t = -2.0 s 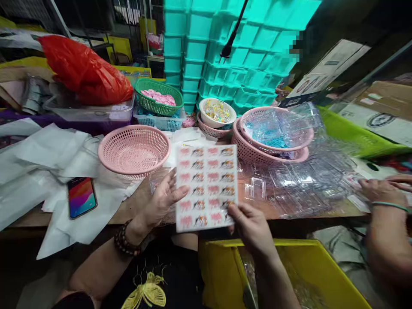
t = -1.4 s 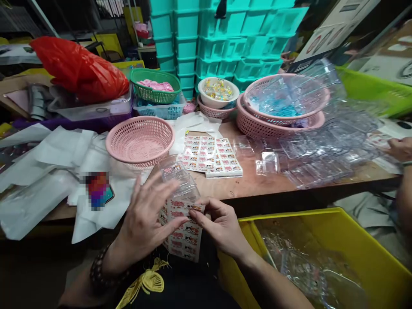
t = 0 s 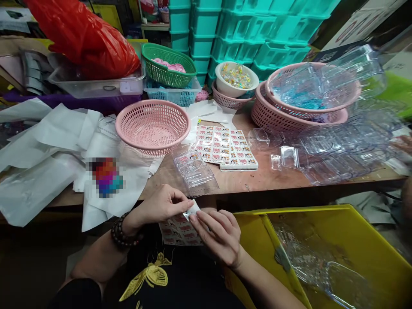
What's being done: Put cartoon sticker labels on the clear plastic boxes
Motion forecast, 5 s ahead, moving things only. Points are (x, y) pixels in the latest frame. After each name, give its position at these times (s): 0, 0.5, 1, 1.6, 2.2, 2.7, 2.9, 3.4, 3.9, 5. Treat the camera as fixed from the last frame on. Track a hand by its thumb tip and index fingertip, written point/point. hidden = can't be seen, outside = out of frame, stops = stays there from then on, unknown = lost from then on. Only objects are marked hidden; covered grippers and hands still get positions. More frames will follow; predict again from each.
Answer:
cartoon sticker sheet: (182, 227) (171, 229) (174, 228) (175, 233) (183, 231) (185, 214) (192, 209) (191, 221) (183, 220) (173, 215)
cartoon sticker label: hidden (207, 194) (200, 187) (201, 187) (204, 185) stops
left hand: (195, 201)/(190, 212) (167, 188)/(167, 196) (177, 189)/(185, 188) (186, 198)/(201, 190) (194, 203)/(194, 173) (186, 200)/(190, 194) (185, 201)/(188, 200) (191, 211)/(190, 210) (192, 208)/(186, 215) (174, 188)/(179, 193)
right hand: (199, 227)/(184, 224) (218, 185)/(220, 190) (210, 182)/(211, 184) (206, 184)/(209, 186) (196, 211)/(202, 182) (193, 195)/(195, 200) (192, 199)/(198, 206) (195, 206)/(194, 209) (198, 220)/(181, 216) (223, 188)/(238, 159)

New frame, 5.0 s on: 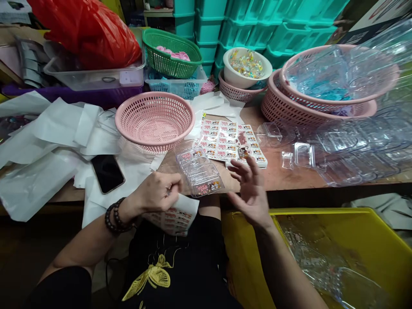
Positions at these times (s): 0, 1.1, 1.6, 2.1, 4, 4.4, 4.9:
cartoon sticker sheet: (174, 216) (166, 229) (161, 227) (160, 220) (190, 216) (193, 218) (199, 207)
clear plastic box: (203, 178) (208, 187) (207, 185) (206, 183) hidden hidden hidden
cartoon sticker label: (242, 145) (240, 151) (210, 174) (202, 174) hidden hidden hidden
left hand: (176, 188)/(181, 192) (201, 208)/(198, 176) (198, 205)/(191, 178) (193, 201)/(189, 170) (194, 186)/(201, 164) (190, 187)/(191, 178) (194, 205)/(191, 205)
right hand: (229, 189)/(247, 157) (214, 190)/(239, 162) (218, 166)/(224, 172) (205, 166)/(214, 171) unknown

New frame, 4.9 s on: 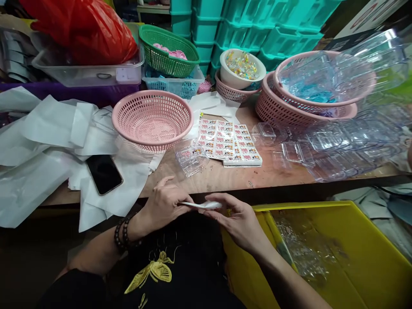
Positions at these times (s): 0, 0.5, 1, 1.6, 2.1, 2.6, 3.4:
cartoon sticker sheet: (201, 206) (198, 225) (195, 216) (192, 226) (198, 197) (199, 209) (201, 206)
clear plastic box: (191, 166) (191, 166) (191, 166) (191, 166) (195, 164) (200, 169) (197, 166)
cartoon sticker label: hidden hidden hidden (229, 194) (232, 166) (235, 144) (197, 163)
left hand: (196, 204)/(193, 204) (196, 208)/(195, 208) (196, 210)/(193, 207) (187, 212)/(183, 209) (189, 190)/(187, 190) (187, 202)/(188, 204) (190, 203)/(193, 207)
right hand: (205, 209)/(203, 200) (211, 205)/(209, 204) (211, 203)/(211, 206) (232, 192)/(229, 182) (206, 157)/(221, 137) (216, 171)/(232, 149) (199, 158)/(207, 162)

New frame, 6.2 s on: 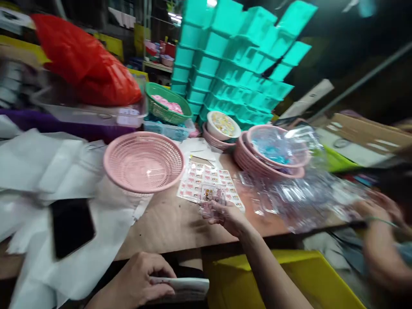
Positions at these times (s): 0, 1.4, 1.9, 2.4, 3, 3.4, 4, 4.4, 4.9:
cartoon sticker sheet: (182, 288) hidden hidden hidden (193, 308) outside (207, 252) (206, 248) (208, 245)
clear plastic box: hidden (280, 211) (217, 225) (202, 222) (202, 222) (202, 222) (204, 216) stops
right hand: (209, 201)/(204, 201) (282, 204)/(279, 203) (224, 220)/(221, 222) (204, 283)/(212, 256) (202, 274)/(200, 271) (210, 273)/(202, 271) (213, 200)/(218, 206) (204, 198)/(212, 204) (202, 198)/(212, 204)

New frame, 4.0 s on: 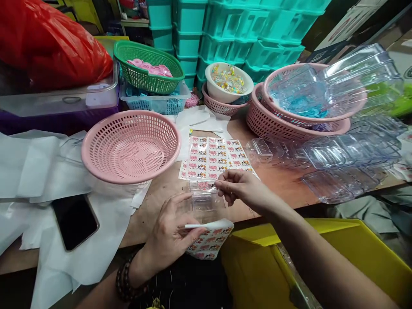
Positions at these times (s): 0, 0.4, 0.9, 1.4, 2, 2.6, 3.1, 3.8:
cartoon sticker sheet: (209, 239) (209, 232) (212, 229) (212, 233) (211, 253) (207, 296) (208, 249) (213, 243)
cartoon sticker label: hidden hidden hidden hidden hidden (219, 273) (208, 202) (204, 202)
left hand: (200, 225)/(199, 227) (202, 222)/(202, 223) (204, 222)/(204, 222) (202, 218)/(200, 223) (204, 251)/(198, 246) (201, 262)/(195, 257) (192, 243)/(193, 247) (192, 235)/(194, 240)
right hand: (210, 181)/(220, 186) (202, 179)/(215, 183) (201, 178)/(214, 183) (217, 188)/(222, 182) (218, 251)/(219, 252) (239, 260)/(227, 265) (209, 197)/(217, 204) (202, 195)/(211, 203)

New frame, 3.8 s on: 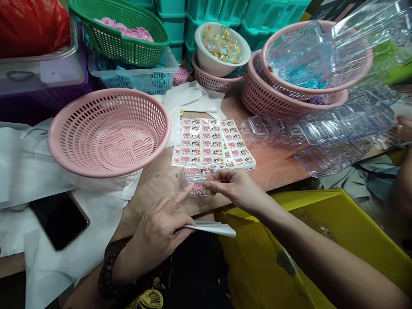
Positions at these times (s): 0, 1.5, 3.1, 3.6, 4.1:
cartoon sticker sheet: (211, 228) (209, 273) hidden hidden (215, 251)
clear plastic box: (198, 182) (345, 292) hidden hidden hidden
clear plastic box: hidden hidden (353, 132) (348, 139) (280, 142)
left hand: (189, 222)/(191, 227) (214, 257)/(212, 232) unknown
right hand: (197, 182)/(207, 189) (371, 299)/(361, 289) (339, 138)/(390, 122) (341, 141)/(388, 122) (287, 162)/(309, 134)

